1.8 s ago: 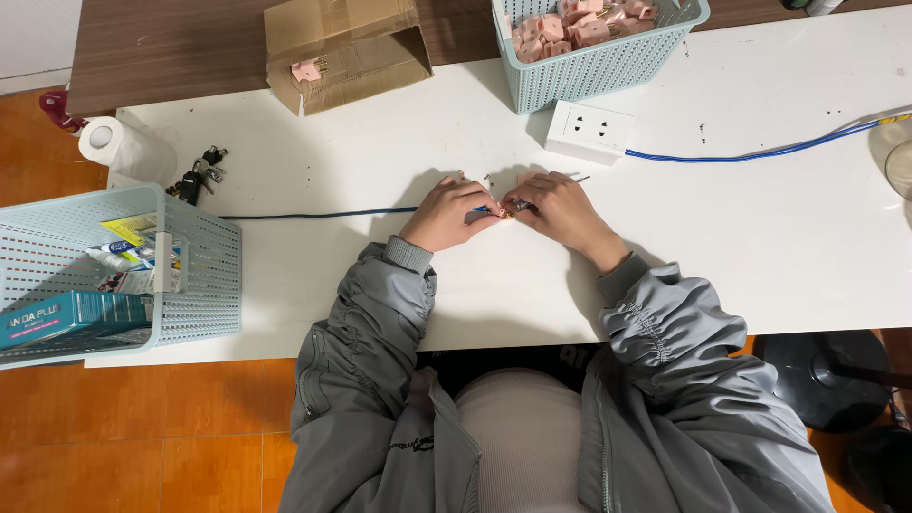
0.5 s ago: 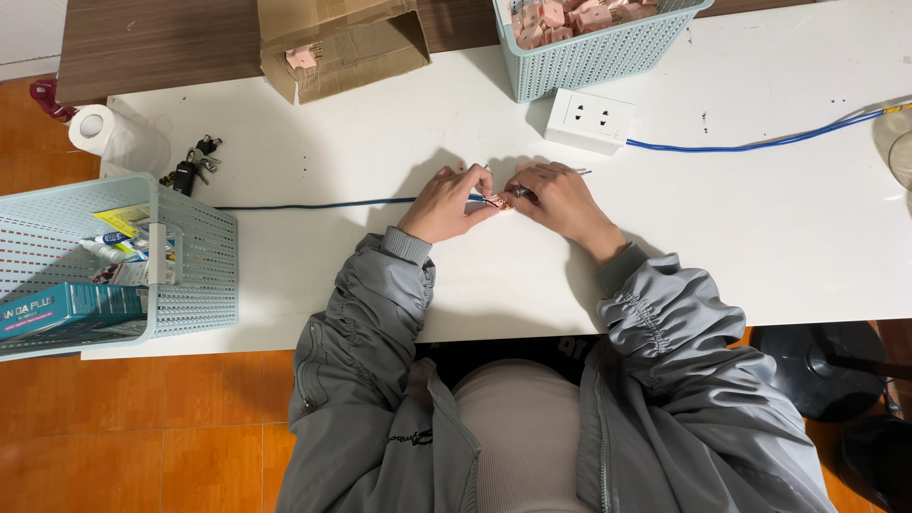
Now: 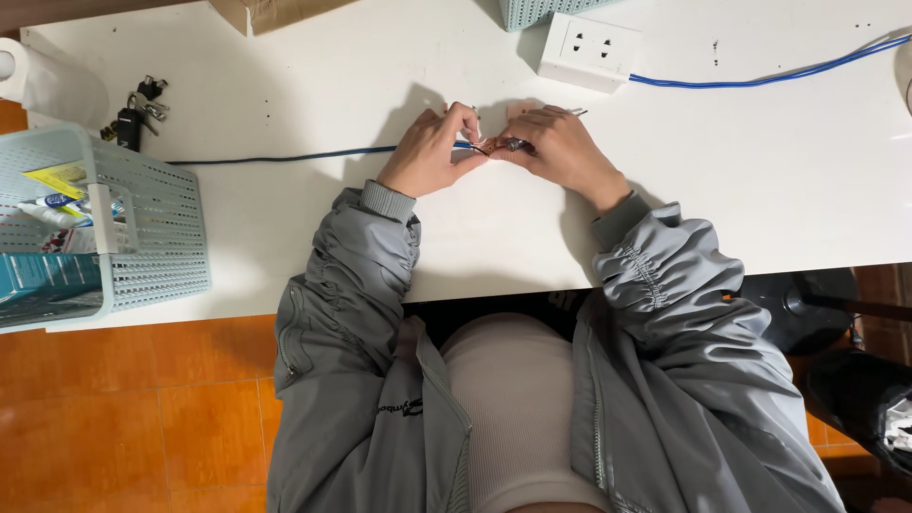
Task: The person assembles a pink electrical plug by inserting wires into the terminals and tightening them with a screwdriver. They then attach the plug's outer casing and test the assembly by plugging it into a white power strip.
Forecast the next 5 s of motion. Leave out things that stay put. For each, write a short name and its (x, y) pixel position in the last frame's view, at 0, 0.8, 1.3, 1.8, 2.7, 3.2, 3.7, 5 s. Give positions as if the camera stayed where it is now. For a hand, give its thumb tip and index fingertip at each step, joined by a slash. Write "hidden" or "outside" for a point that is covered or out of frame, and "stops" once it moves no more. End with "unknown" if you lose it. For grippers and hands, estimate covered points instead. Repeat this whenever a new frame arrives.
clear-handled screwdriver: (522, 141) (518, 144) (520, 146) (517, 153) (561, 288) (577, 347) (607, 453) (594, 405)
right hand: (492, 154)/(502, 146) (490, 162)/(497, 148) (492, 161)/(500, 151) (495, 165)/(496, 156) (593, 345)/(588, 328) unknown

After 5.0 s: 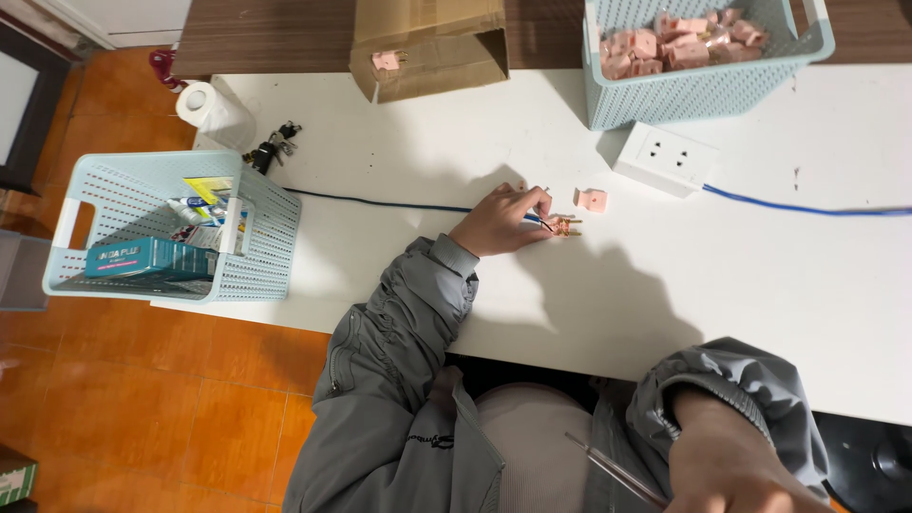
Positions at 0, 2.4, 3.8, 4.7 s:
clear-handled screwdriver: (618, 473) hidden (606, 233) (601, 222)
dark blue cable with stripped ends: (410, 205) (417, 201) (428, 201) (425, 202)
left hand: (552, 235)/(541, 213) (559, 228)/(549, 211) (560, 231)/(558, 210) (560, 219)/(560, 207)

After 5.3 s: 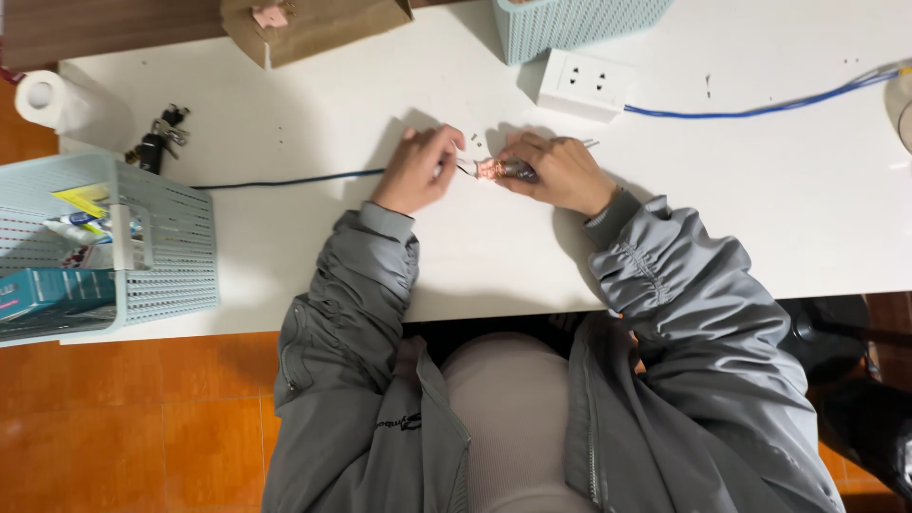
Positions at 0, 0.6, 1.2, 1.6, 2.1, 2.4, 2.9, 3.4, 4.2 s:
clear-handled screwdriver: (522, 168) (535, 113) (528, 124) (516, 133) (509, 145) (509, 149) (505, 147) stops
left hand: (452, 159)/(459, 148) (451, 141)/(448, 131) (504, 176)/(496, 162) (504, 178)/(491, 166) (501, 180)/(485, 166) stops
right hand: (500, 185)/(504, 158) (529, 122)/(524, 90) (525, 131)/(532, 89) (520, 138)/(518, 100) (503, 148)/(504, 118) (506, 151)/(498, 125) (503, 150)/(495, 123) stops

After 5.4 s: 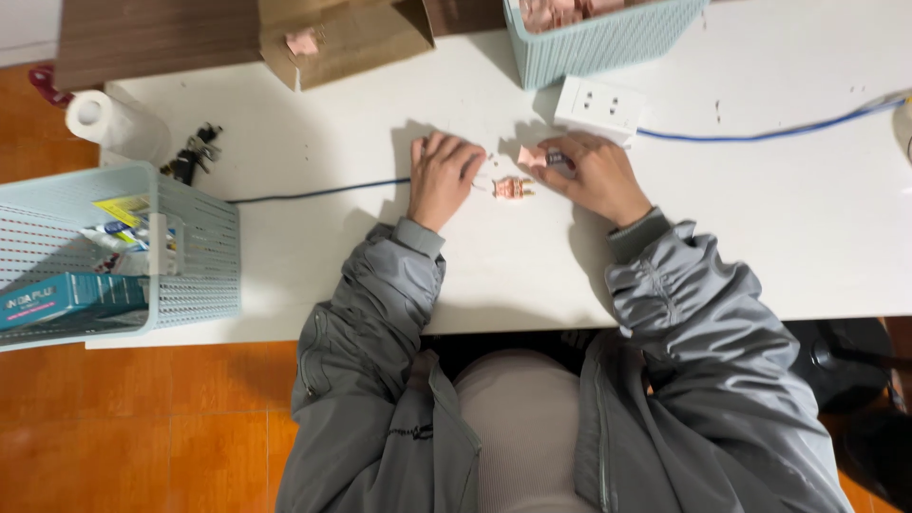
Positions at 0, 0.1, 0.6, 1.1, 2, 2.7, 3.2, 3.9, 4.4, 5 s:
pink plug body with brass pins: (509, 188) (509, 188) (508, 193) (508, 194) (510, 179) (499, 147) (465, 117) (490, 134) stops
pink plug cover: (532, 155) (529, 162) (508, 189) (508, 191) (510, 177) (497, 146) (464, 119) (490, 136) (496, 138) (497, 138)
clear-handled screwdriver: (557, 158) (554, 163) (536, 186) (535, 186) (534, 175) (537, 153) (507, 161) (524, 152) stops
left hand: (484, 161)/(481, 158) (483, 159)/(481, 156) (495, 169)/(492, 167) (497, 167)/(485, 167) (507, 175)/(507, 161) (490, 154)/(500, 134) (468, 135)/(456, 117) (493, 151)/(490, 131) (494, 153)/(495, 137) (493, 155)/(497, 138)
right hand: (534, 174)/(543, 150) (532, 178)/(539, 154) (512, 201)/(516, 178) (516, 203)/(523, 179) (510, 191)/(517, 165) (503, 169)/(519, 129) (490, 167)/(492, 157) (510, 150)/(508, 146) stops

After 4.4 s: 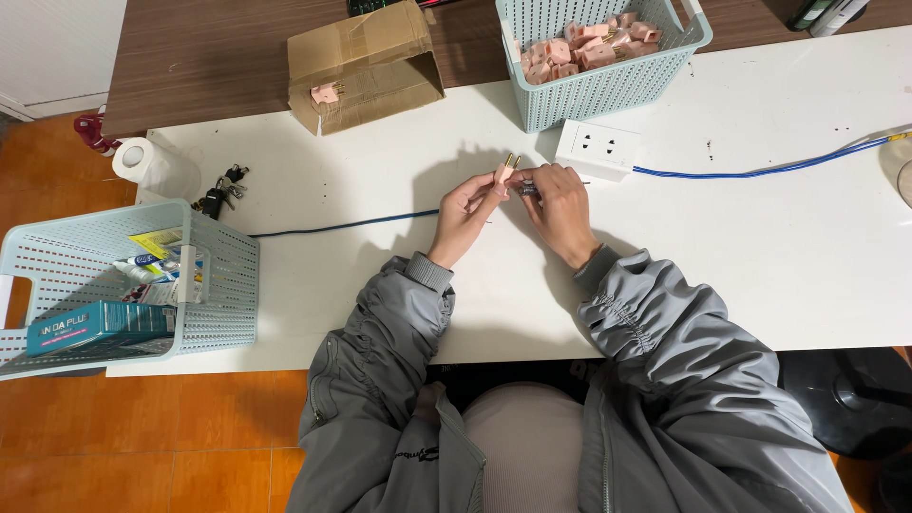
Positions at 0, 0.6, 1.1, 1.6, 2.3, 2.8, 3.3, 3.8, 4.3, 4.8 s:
pink plug body with brass pins: (504, 172) (506, 172) (511, 181) (469, 155) (483, 160) (485, 162) stops
pink plug cover: (504, 174) (506, 174) (511, 183) (469, 156) (483, 161) (486, 164) stops
clear-handled screwdriver: (530, 187) (533, 188) (555, 169) (551, 160) (533, 186) (531, 176) stops
left hand: (503, 188)/(504, 173) (503, 189)/(506, 174) (502, 190)/(508, 175) (464, 167)/(469, 157) (476, 171)/(480, 160) (487, 179)/(481, 166) (493, 183)/(483, 170) stops
right hand: (514, 189)/(517, 183) (514, 190)/(520, 182) (535, 167)/(540, 150) (552, 170)/(570, 167) (524, 188)/(529, 180) (531, 180)/(535, 173) stops

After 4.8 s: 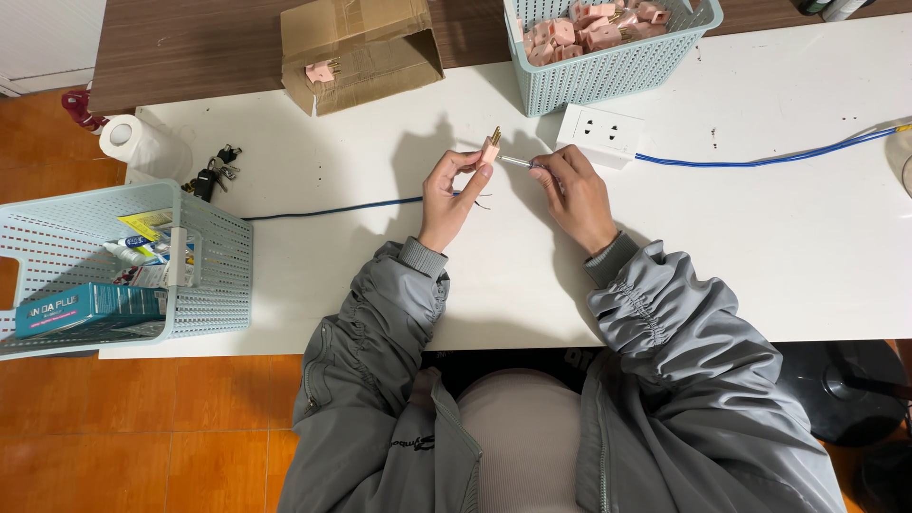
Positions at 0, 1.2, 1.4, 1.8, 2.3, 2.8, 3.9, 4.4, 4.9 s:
pink plug body with brass pins: (489, 152) (491, 152) (489, 152) (488, 151) (482, 152) (478, 157) (420, 136) (324, 78) (311, 70)
pink plug cover: (490, 154) (493, 154) (491, 153) (489, 152) (483, 154) (480, 158) (418, 136) (323, 78) (309, 70)
clear-handled screwdriver: (527, 164) (527, 167) (535, 172) (525, 164) (515, 178) (515, 189) (499, 183) stops
left hand: (491, 169)/(481, 158) (492, 169)/(482, 159) (491, 169)/(481, 159) (490, 169)/(480, 159) (477, 167)/(473, 161) (472, 167)/(469, 162) (422, 146)/(425, 143) (373, 145)/(371, 134) (370, 148)/(369, 135)
right hand: (533, 170)/(537, 166) (531, 170)/(531, 166) (525, 181)/(538, 162) (531, 172)/(532, 162) (519, 183)/(517, 188) (518, 186)/(509, 200) (433, 135)/(431, 118) (340, 81)/(338, 65) (321, 69)/(320, 73)

